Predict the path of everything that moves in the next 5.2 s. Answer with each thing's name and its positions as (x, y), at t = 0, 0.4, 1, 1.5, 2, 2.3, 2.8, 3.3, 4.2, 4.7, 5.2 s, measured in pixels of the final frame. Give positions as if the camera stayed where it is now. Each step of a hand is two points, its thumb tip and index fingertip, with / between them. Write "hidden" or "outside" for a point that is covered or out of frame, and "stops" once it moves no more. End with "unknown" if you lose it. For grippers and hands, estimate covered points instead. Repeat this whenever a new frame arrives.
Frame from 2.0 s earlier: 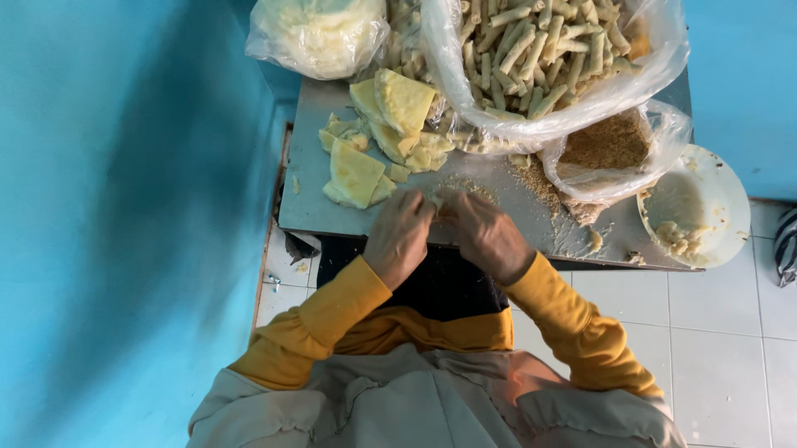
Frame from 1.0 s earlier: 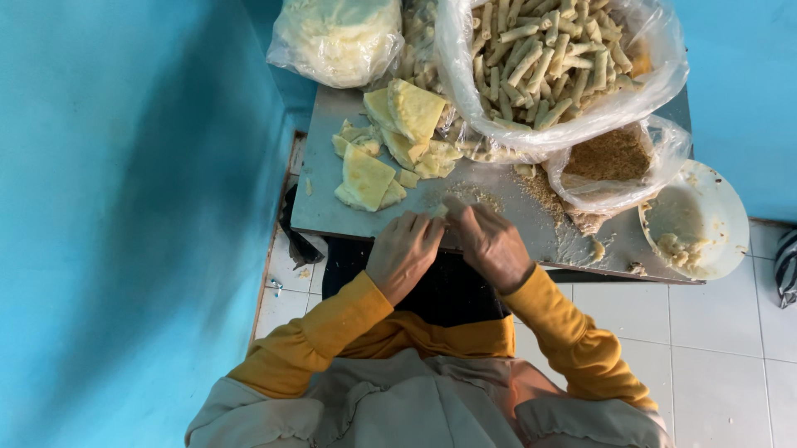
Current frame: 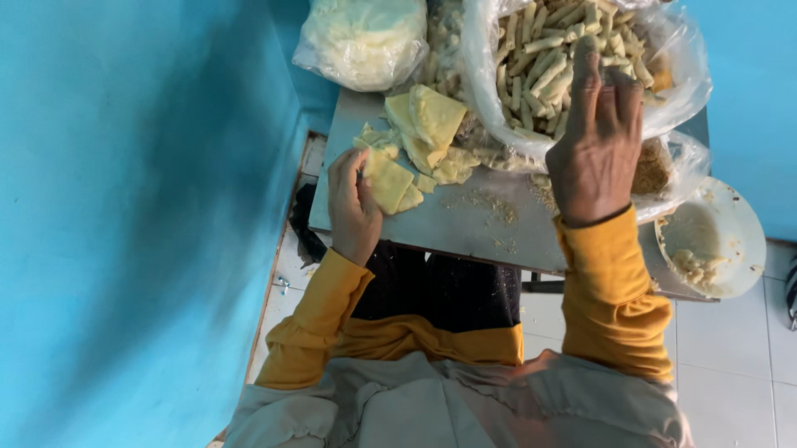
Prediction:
yellow pastry wrapper: (387, 182) (381, 179) (388, 181) (440, 193) (458, 206) (452, 220) (504, 209) (469, 230) stops
yellow pastry wrapper: hidden hidden hidden hidden hidden (442, 219) (411, 188) (393, 175) stops
left hand: (364, 182)/(365, 151) (363, 183)/(360, 157) (380, 185)/(369, 159) (442, 207)/(436, 187) (441, 230)/(451, 200) (440, 222)/(443, 199) (396, 181)/(397, 163) (447, 263)/(446, 238) (445, 259)/(449, 245) stops
right hand: (595, 128)/(580, 78) (390, 185)/(387, 145) (403, 181)/(404, 147) (454, 220)/(462, 179) (459, 226)/(472, 193) (469, 224)/(483, 192) (520, 214)/(534, 185) (522, 253)/(516, 240) (558, 264)/(532, 243) (497, 239)/(476, 206) (605, 180)/(596, 173)

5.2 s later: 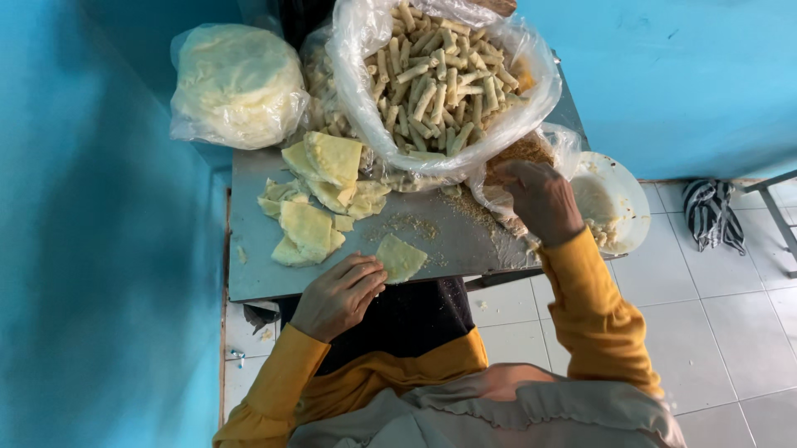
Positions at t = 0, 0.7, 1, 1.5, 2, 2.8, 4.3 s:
left hand: (382, 287)/(384, 275) (371, 272)/(360, 267) (374, 275)/(358, 267) (377, 272)/(365, 273) (389, 284)/(391, 264) (387, 276)/(388, 257) (384, 281)/(381, 255)
right hand: (505, 176)/(496, 171) (502, 179)/(509, 165) (395, 263)/(395, 254) (425, 247)/(424, 245) (433, 250)/(417, 230) (398, 244)/(393, 212) (414, 261)/(395, 236)

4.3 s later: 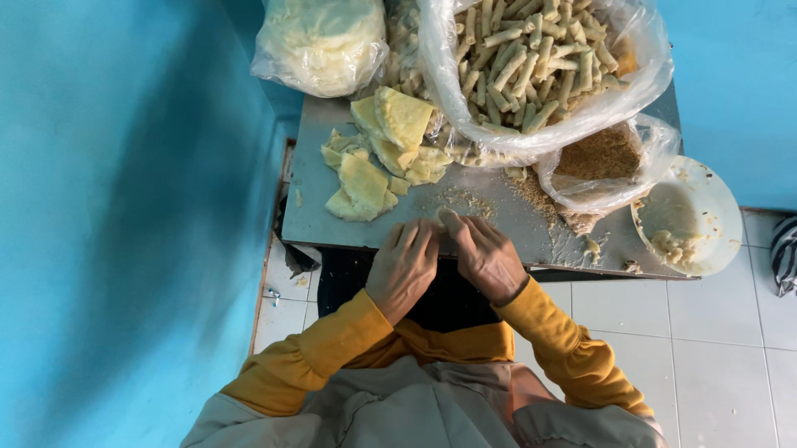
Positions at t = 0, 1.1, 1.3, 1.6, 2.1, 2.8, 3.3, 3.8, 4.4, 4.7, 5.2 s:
yellow pastry wrapper: (441, 224) (488, 140) (499, 121) stops
yellow pastry wrapper: (364, 180) (364, 180) (356, 179) (365, 177) (361, 170) (361, 169) (444, 148) (451, 237) stops
left hand: (427, 253)/(428, 227) (332, 183)/(336, 157) (343, 190)/(338, 162) (348, 188)/(346, 165) (363, 193)/(354, 168) (365, 195)/(353, 170) (364, 187)/(355, 166) (431, 261)/(432, 247) (421, 248)/(425, 239) (420, 256)/(430, 248) (425, 259)/(429, 250)
right hand: (461, 239)/(448, 210) (480, 151)/(469, 108) (372, 209)/(366, 162) (388, 179)/(382, 145) (378, 187)/(371, 152) (374, 179)/(366, 153) (455, 156)/(449, 130) (547, 241)/(536, 229) (604, 291)/(580, 259) (524, 246)/(486, 227) (474, 239)/(449, 206)

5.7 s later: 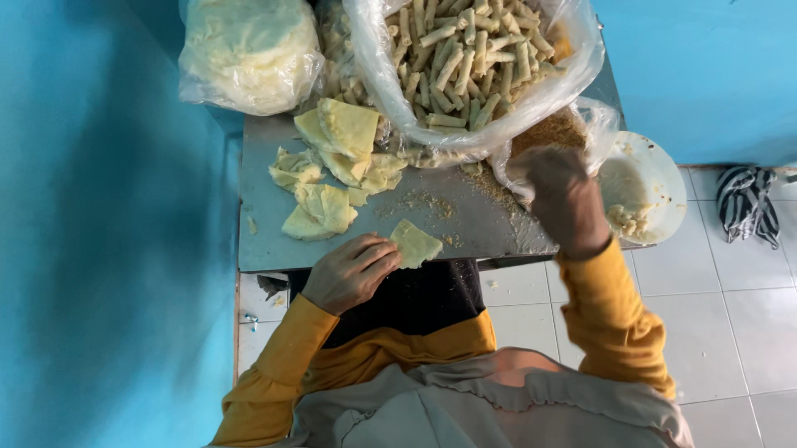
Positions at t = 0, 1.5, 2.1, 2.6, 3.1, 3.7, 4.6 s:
yellow pastry wrapper: (415, 244) (408, 239) (413, 241) (409, 238) (405, 231) (404, 223) (406, 230)
left hand: (393, 265)/(396, 256) (396, 264)/(392, 258) (394, 267)/(397, 255) (397, 264)/(404, 248) (400, 257)/(403, 245) (400, 234)/(394, 227) (399, 262)/(396, 237)
right hand: (534, 171)/(512, 172) (441, 252)/(420, 236) (446, 242)/(430, 218) (430, 261)/(423, 227) (416, 239)/(407, 211) (416, 223)/(410, 184) (432, 256)/(412, 225)

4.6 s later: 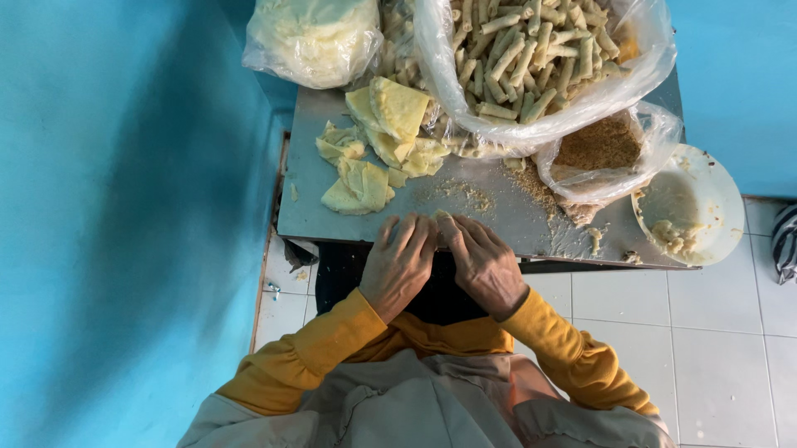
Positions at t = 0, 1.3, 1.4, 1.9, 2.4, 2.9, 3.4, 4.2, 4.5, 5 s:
yellow pastry wrapper: (438, 219) (504, 123) (510, 113) stops
torn yellow pastry wrapper: (362, 184) (361, 186) (357, 185) (405, 203) (423, 215) (426, 204) (422, 207) (428, 208) (458, 219) (430, 218)
yellow pastry wrapper: hidden hidden hidden hidden hidden hidden hidden (420, 207) (406, 215) (369, 173)
left hand: (428, 249)/(428, 224) (350, 192)/(342, 160) (351, 192)/(343, 162) (399, 196)/(389, 170) (415, 204)/(415, 193) (411, 209)/(405, 194) (422, 222)/(418, 212) (430, 229)/(418, 217) (393, 213)/(393, 215) (403, 208)/(402, 186)
right hand: (462, 248)/(447, 213) (374, 213)/(368, 164) (373, 200)/(361, 161) (430, 188)/(418, 164) (437, 214)/(438, 175) (448, 213)/(461, 177) (440, 222)/(451, 189) (450, 223)/(457, 196) (479, 215)/(480, 187) (447, 227)/(442, 223)

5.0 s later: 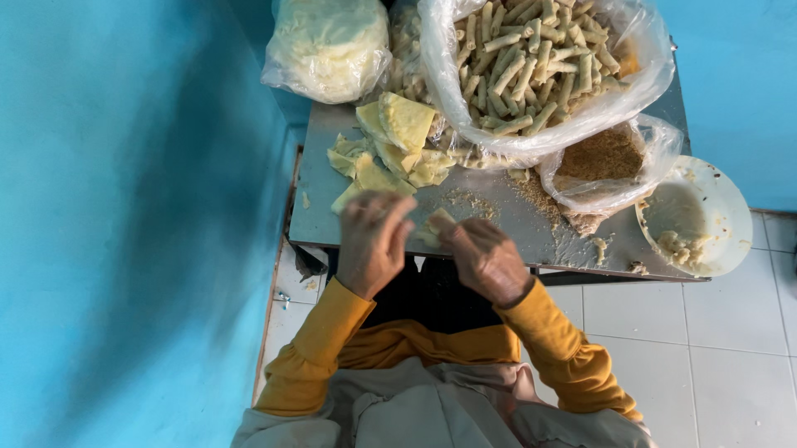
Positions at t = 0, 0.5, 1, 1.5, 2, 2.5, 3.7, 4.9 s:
small pastry wrapper scrap: (405, 190) (405, 190) (405, 190) (405, 190) (405, 190) (405, 190) (405, 190) (436, 195)
left hand: (410, 217)/(408, 195) (430, 260)/(424, 250) (424, 259)/(433, 245) (417, 259)/(431, 247) (423, 260)/(435, 245) (423, 260)/(435, 246) (425, 265)/(434, 253) (417, 249)/(424, 236)
right hand: (453, 236)/(447, 232) (472, 235)/(457, 212) (478, 242)/(468, 211) (626, 295)/(603, 260) (505, 234)/(468, 223) (470, 227)/(451, 218) (478, 231)/(453, 219) (455, 181)/(453, 159)

